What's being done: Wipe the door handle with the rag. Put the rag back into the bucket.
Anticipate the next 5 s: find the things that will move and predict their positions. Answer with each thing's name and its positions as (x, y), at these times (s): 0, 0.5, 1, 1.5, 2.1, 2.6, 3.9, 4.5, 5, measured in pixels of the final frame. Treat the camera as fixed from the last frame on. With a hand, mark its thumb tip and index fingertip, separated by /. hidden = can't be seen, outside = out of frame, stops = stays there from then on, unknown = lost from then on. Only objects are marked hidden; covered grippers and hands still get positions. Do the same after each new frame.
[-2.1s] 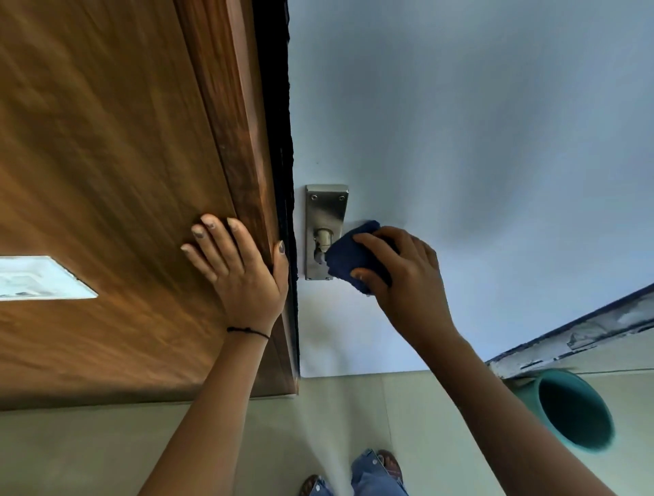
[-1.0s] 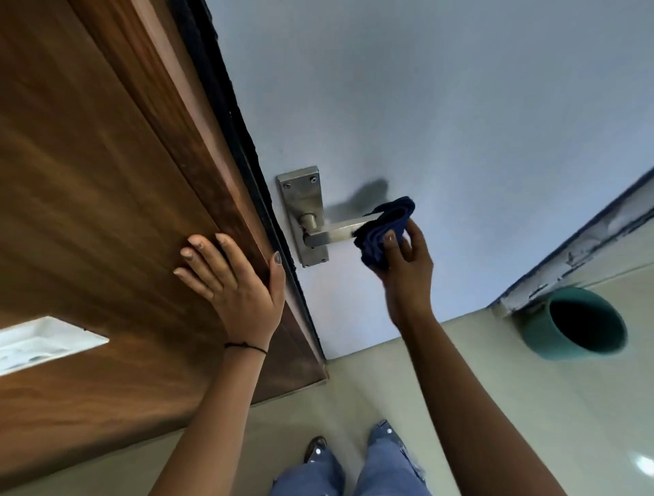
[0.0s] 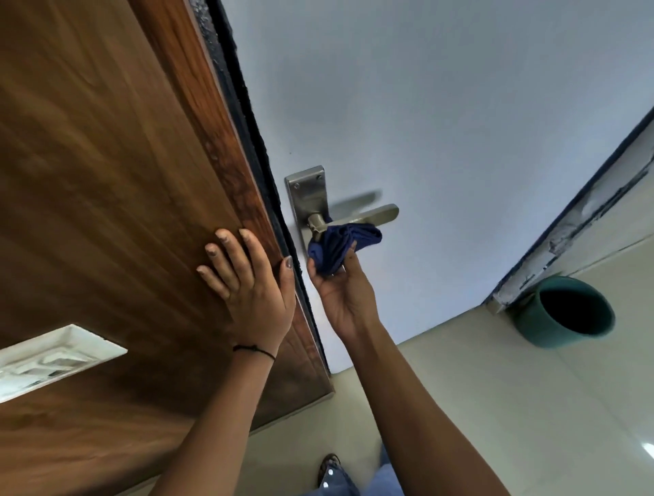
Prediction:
dark blue rag: (341, 245) (358, 241) (324, 234) (319, 232) (355, 228) (396, 219) outside (620, 281) (553, 316)
left hand: (282, 253)/(237, 227) (286, 257)/(240, 230) (287, 259)/(242, 232) (287, 259)/(244, 232) (288, 259)/(242, 232) (288, 263)/(247, 229) outside (611, 275)/(602, 278) (545, 311)/(538, 309)
right hand: (346, 242)/(330, 233) (361, 241)/(343, 241) (331, 248)/(323, 217) (330, 240)/(314, 222) (359, 223)/(351, 202) (402, 226)/(399, 199) outside (631, 287)/(627, 293) (562, 322)/(564, 324)

